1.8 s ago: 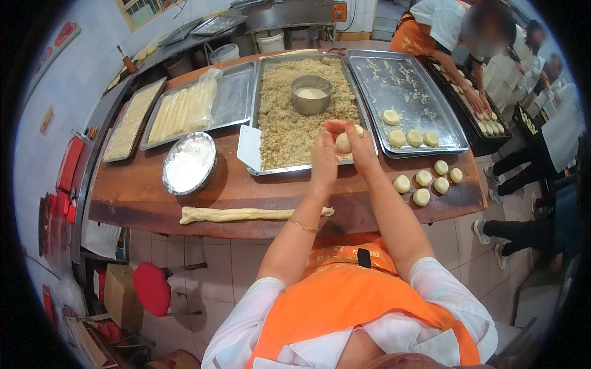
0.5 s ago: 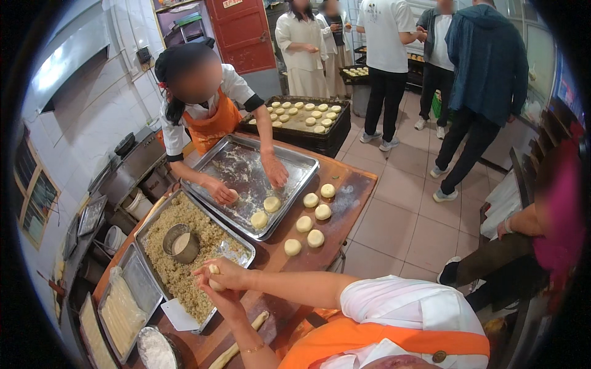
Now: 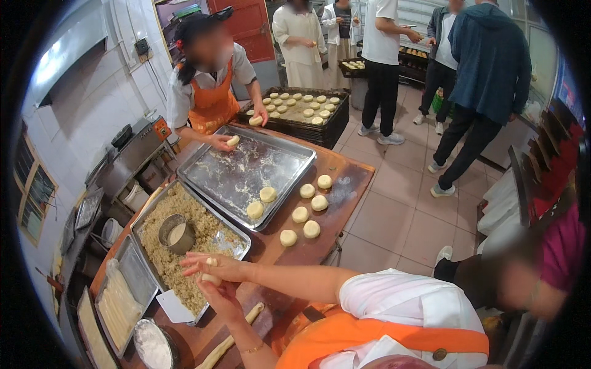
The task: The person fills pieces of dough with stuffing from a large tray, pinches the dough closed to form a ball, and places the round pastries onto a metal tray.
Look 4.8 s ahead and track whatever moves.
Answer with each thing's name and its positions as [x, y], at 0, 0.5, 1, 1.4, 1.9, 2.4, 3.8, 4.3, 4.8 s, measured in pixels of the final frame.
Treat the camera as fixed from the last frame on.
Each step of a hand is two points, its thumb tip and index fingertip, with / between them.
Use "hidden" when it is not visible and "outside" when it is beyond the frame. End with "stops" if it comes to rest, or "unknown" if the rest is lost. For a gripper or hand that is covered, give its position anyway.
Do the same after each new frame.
round filled dough ball: [211, 278] [214, 280] [209, 282] [202, 285] [197, 301] [209, 301] hidden [270, 289] [268, 289]
small dough scrap: [211, 262] [211, 265] [210, 265] [211, 267] [213, 269] hidden [277, 275] stops
left hand: [194, 286]/[201, 269] [201, 285]/[204, 269] [202, 287]/[202, 271] [197, 291]/[201, 278] [192, 288]/[203, 275] [203, 286]/[217, 274] [263, 259]/[255, 254] [266, 265]/[252, 254] [264, 272]/[253, 262]
right hand: [197, 264]/[186, 271] [198, 267]/[200, 283] [193, 269]/[196, 283] [205, 278]/[204, 273] [210, 278]/[211, 272] [223, 282]/[219, 276] [291, 259]/[282, 250] [294, 259]/[285, 252] [300, 258]/[292, 252]

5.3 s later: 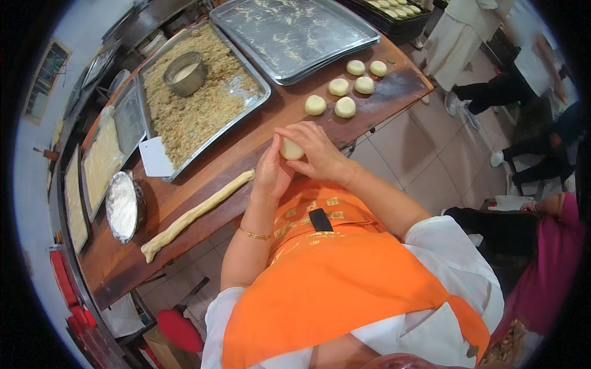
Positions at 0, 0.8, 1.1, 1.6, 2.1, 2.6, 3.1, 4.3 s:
round filled dough ball: [292, 148] [397, 84] stops
long dough rope: [197, 212] [197, 218] [188, 219] [187, 222] [190, 218] [206, 211] [214, 204] [190, 217]
left hand: [272, 135]/[292, 129] [235, 203]/[227, 189] [227, 199]/[219, 189] [225, 200]/[220, 199] [230, 200]/[223, 196] [256, 171]/[253, 156] [265, 161]/[262, 154] [235, 193]/[231, 189]
right hand: [292, 160]/[281, 129] [281, 150]/[274, 143] [229, 198]/[222, 188] [224, 198]/[226, 191] [225, 204]/[231, 203] [257, 176]/[255, 176] [305, 145]/[301, 135] [236, 191]/[233, 186]

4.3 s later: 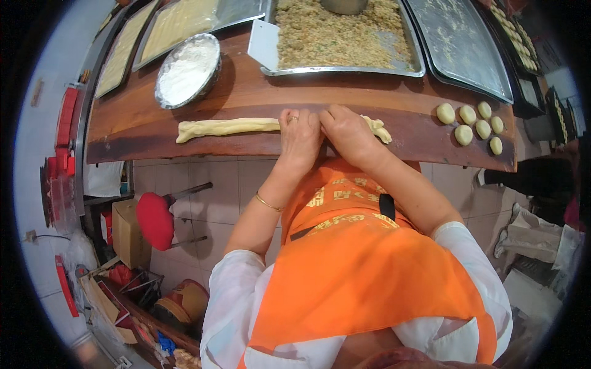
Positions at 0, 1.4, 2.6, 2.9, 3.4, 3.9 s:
round filled dough ball: [372, 129] [381, 139] [376, 140] [355, 124] [339, 119] [337, 126]
left hand: [318, 129]/[317, 123] [402, 128]/[407, 97] [373, 138]/[379, 125] [353, 115]/[358, 112] [334, 117]/[340, 109] [328, 117]/[338, 107]
right hand: [325, 129]/[326, 122] [423, 113]/[420, 106] [406, 69]/[406, 59] [378, 16]/[385, 5] [357, 45]/[361, 35] [344, 52]/[351, 55]

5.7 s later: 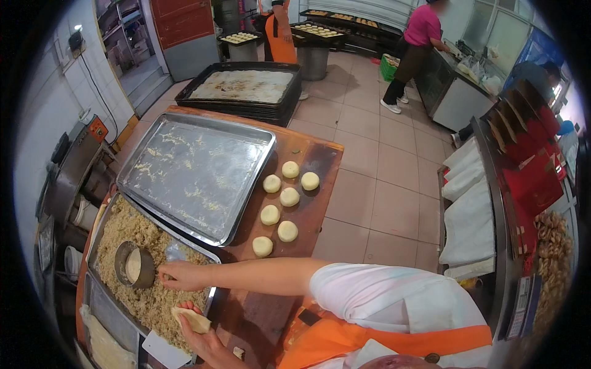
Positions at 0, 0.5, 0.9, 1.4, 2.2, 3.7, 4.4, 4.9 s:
round filled dough ball: [191, 319] [182, 304] [174, 300] [175, 306] [160, 310] [170, 315] [189, 321] [202, 325]
left hand: [178, 315]/[178, 304] [164, 299]/[169, 288] [153, 297]/[156, 286] [161, 302]/[165, 296] [147, 320]/[142, 302] [155, 308]/[157, 301] [170, 324]/[168, 309] [176, 327]/[184, 316]
right hand: [163, 283]/[167, 282] [176, 303]/[164, 294] [165, 298]/[152, 287] [177, 306]/[159, 299] [163, 312]/[156, 302] [174, 328]/[153, 315] [181, 322]/[159, 308] [202, 324]/[173, 313]

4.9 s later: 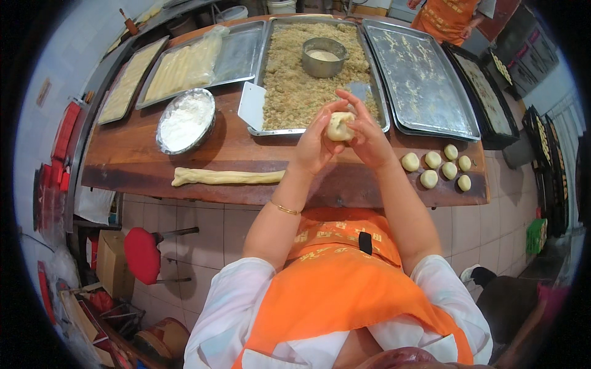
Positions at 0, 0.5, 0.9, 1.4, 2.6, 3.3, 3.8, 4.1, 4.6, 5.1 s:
round filled dough ball: [341, 126] [345, 138] [354, 132] [361, 136] [360, 144] [360, 146] [354, 145] [349, 141] [340, 142] [343, 146]
small dough scrap: hidden hidden hidden hidden [389, 138] [386, 137] [374, 135] [371, 129] [362, 137] [362, 141]
left hand: [330, 101]/[343, 107] [332, 120]/[350, 113] [338, 125]/[356, 125] [342, 124]/[364, 128] [340, 131]/[364, 135] [354, 139]/[366, 136] [348, 134]/[360, 129] [339, 131]/[353, 130] [323, 123]/[346, 125] [324, 131]/[347, 135]
right hand: [346, 126]/[336, 98] [329, 149]/[330, 114] [348, 122]/[351, 92] [353, 123]/[349, 96] [379, 119]/[344, 120] [375, 123]/[342, 129] [359, 122]/[348, 123] [358, 131]/[365, 129] [359, 143]/[359, 136] [360, 147]/[361, 141]

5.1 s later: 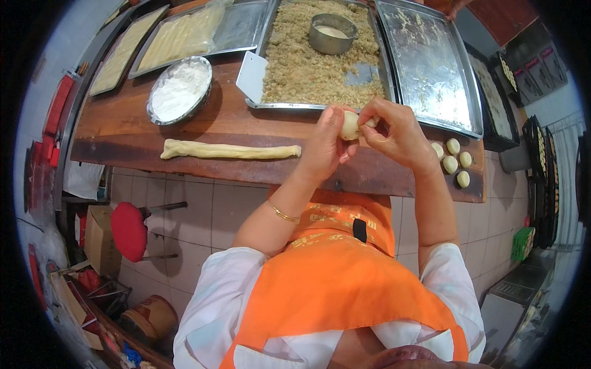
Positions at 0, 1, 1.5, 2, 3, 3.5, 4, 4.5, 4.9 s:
round filled dough ball: [349, 125] [344, 157] [342, 157] [341, 157] [414, 170] [451, 185] stops
small dough scrap: [370, 123] [368, 159] [382, 159] stops
left hand: [330, 108]/[354, 115] [346, 165]/[345, 145] [352, 130]/[346, 116] [350, 134]/[347, 114] [364, 152]/[373, 154] [278, 161]/[284, 140] [293, 160]/[295, 148] [276, 154]/[276, 151] [285, 157]/[283, 153]
right hand: [367, 129]/[369, 122] [365, 165]/[363, 154] [391, 163]/[395, 151] [388, 163]/[389, 155] [391, 175]/[413, 156] [427, 182]/[432, 177] [300, 161]/[296, 143] [284, 158]/[286, 146] [290, 157]/[293, 153]

